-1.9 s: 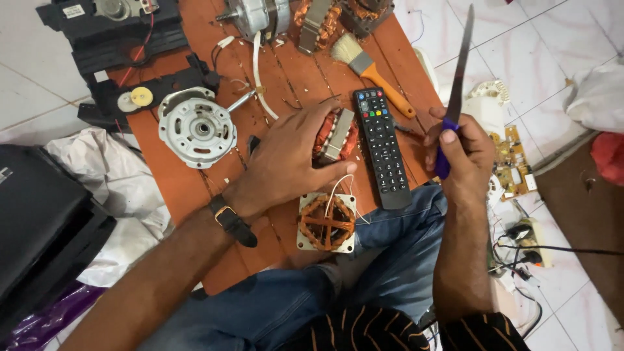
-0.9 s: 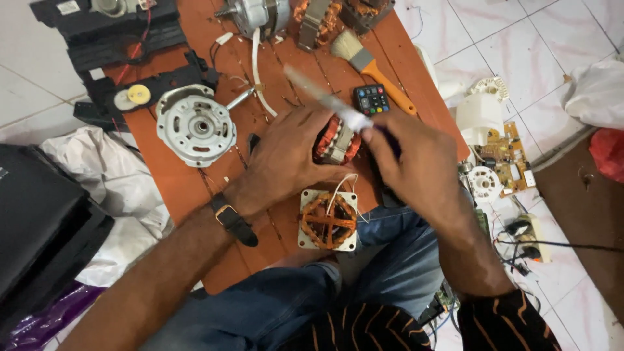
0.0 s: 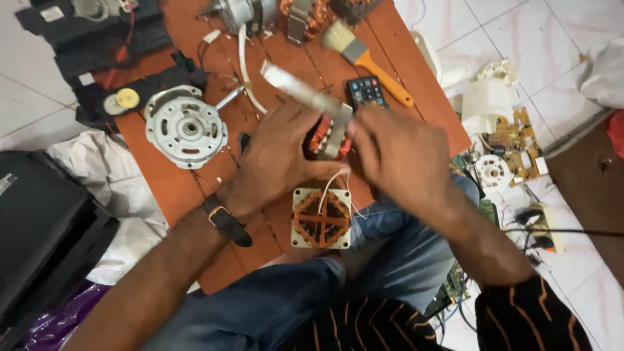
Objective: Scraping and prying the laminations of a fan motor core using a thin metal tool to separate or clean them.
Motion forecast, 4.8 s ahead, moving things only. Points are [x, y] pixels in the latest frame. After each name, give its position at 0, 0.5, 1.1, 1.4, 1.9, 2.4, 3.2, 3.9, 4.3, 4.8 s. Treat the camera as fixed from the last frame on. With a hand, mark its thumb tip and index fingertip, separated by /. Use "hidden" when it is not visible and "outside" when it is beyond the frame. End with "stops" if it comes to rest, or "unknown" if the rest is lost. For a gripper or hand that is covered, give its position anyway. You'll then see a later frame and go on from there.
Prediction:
knife with purple handle: [330, 106] [337, 98] [321, 117] [333, 100] [325, 109] [357, 97] [321, 116] [316, 130] stops
left hand: [347, 177]/[337, 114] [345, 178]/[332, 99] [342, 175]/[330, 116] [344, 177]/[329, 102] [345, 174]/[335, 118] [345, 180]/[334, 106] [349, 171]/[327, 108] [340, 168]/[326, 107] [345, 171]/[326, 113] [341, 167]/[325, 118]
right hand: [357, 124]/[367, 127] [360, 115]/[369, 115] [348, 134]/[360, 139] [356, 117]/[368, 116] [354, 128]/[363, 134] [380, 126]/[390, 107] [360, 136]/[339, 114] [351, 151]/[331, 132] [356, 144]/[336, 124] [354, 149]/[334, 125]

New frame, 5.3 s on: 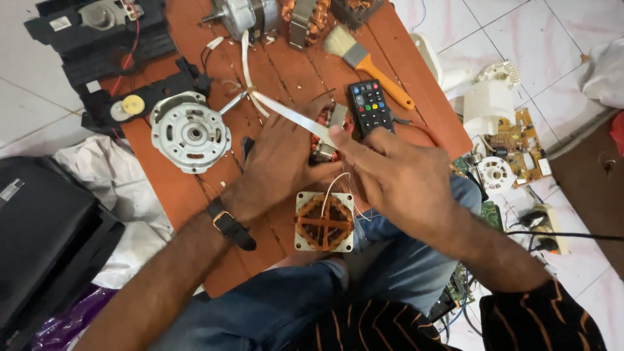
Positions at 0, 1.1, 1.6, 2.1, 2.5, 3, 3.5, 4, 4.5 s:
knife with purple handle: [318, 130] [339, 101] [340, 97] [337, 97] [326, 104] [336, 104] [337, 97] [336, 99] [336, 92]
right hand: [356, 154]/[335, 128] [370, 129]/[353, 101] [371, 125]/[356, 97] [367, 120]/[347, 100] [360, 127]/[343, 105] [368, 131]/[352, 104] [368, 124]/[350, 96] [367, 125]/[348, 99] [368, 119]/[350, 99]

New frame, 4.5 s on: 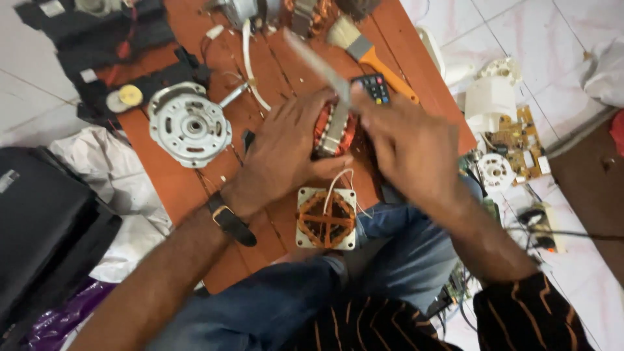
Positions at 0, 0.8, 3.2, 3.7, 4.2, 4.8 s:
knife with purple handle: [340, 86] [327, 111] hidden hidden outside [409, 266]
motor stator core with red-copper windings: [335, 128] [331, 133] [298, 130] [293, 137] [297, 136] [281, 120]
left hand: [350, 162]/[333, 94] [345, 166]/[332, 98] [317, 165]/[309, 97] [313, 168]/[296, 103] [316, 165]/[293, 105] [305, 110]/[278, 124]
right hand: [372, 114]/[354, 93] [357, 138]/[349, 111] unknown

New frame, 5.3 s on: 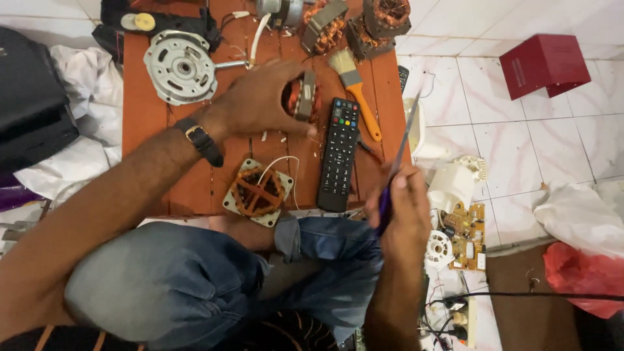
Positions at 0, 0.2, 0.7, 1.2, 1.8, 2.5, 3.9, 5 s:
knife with purple handle: [398, 164] [390, 90] [317, 84] [319, 84] [319, 83] [320, 84] [333, 79] [308, 88]
motor stator core with red-copper windings: [303, 98] [304, 100] [306, 105] [309, 108] [309, 110] [308, 110] [304, 93] [307, 98]
left hand: [308, 132]/[309, 82] [309, 137]/[311, 86] [302, 138]/[310, 93] [303, 140]/[313, 94] [304, 143]/[312, 95] [305, 144]/[312, 95] [298, 129]/[321, 79] [303, 134]/[307, 98]
right hand: [401, 178]/[388, 169] [396, 118]/[392, 122] [334, 90]/[343, 104] [335, 95]/[341, 109] [331, 95]/[331, 105] [331, 98]/[332, 108] [343, 92]/[339, 93] [334, 93]/[335, 96]

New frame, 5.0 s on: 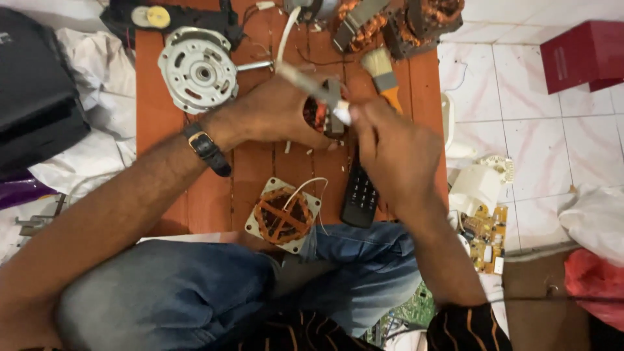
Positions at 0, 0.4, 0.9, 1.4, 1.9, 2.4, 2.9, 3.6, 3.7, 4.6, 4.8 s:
knife with purple handle: [331, 102] [327, 136] [340, 120] [349, 104] [338, 115] [339, 112] [346, 101] [350, 95] [330, 114] [358, 90] [352, 87]
left hand: [323, 150]/[329, 109] [317, 155]/[343, 90] [325, 153]/[333, 94] [322, 147]/[339, 99] [319, 143]/[337, 92] [323, 147]/[334, 103] [323, 147]/[338, 102] [325, 150]/[333, 98] [322, 143]/[339, 94] [322, 150]/[339, 98] [325, 151]/[339, 101]
right hand: [361, 110]/[361, 112] [351, 138]/[350, 146] [357, 142]/[345, 115] [368, 130]/[353, 99] [362, 146]/[341, 113] [363, 134]/[345, 106] [367, 131]/[350, 100] [369, 121]/[356, 91] [366, 147]/[341, 115] [378, 107]/[375, 107] [369, 96]/[372, 98]

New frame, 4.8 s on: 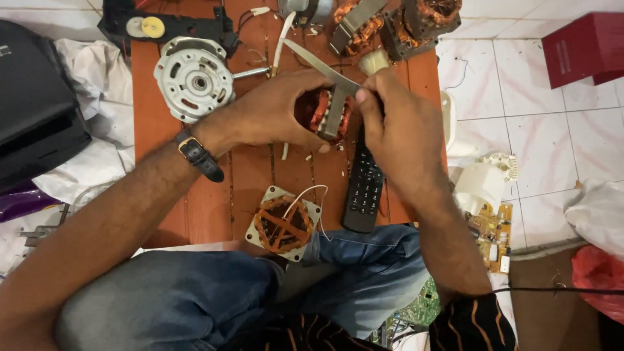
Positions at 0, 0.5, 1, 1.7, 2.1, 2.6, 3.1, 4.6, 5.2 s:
knife with purple handle: [349, 86] [338, 98] [380, 96] [353, 87] [354, 88] [351, 91] [361, 103] [335, 93] [341, 88]
left hand: [323, 151]/[336, 100] [322, 154]/[342, 107] [322, 152]/[341, 89] [322, 152]/[342, 86] [323, 153]/[342, 89] [323, 150]/[330, 101] [327, 148]/[331, 90] [325, 150]/[329, 100] [330, 146]/[338, 92]
right hand: [366, 95]/[369, 97] [356, 116]/[367, 116] [398, 113]/[383, 102] [370, 104]/[357, 85] [374, 103]/[357, 87] [374, 108]/[355, 86] [359, 140]/[376, 89] [361, 117]/[338, 84] [370, 119]/[347, 84]

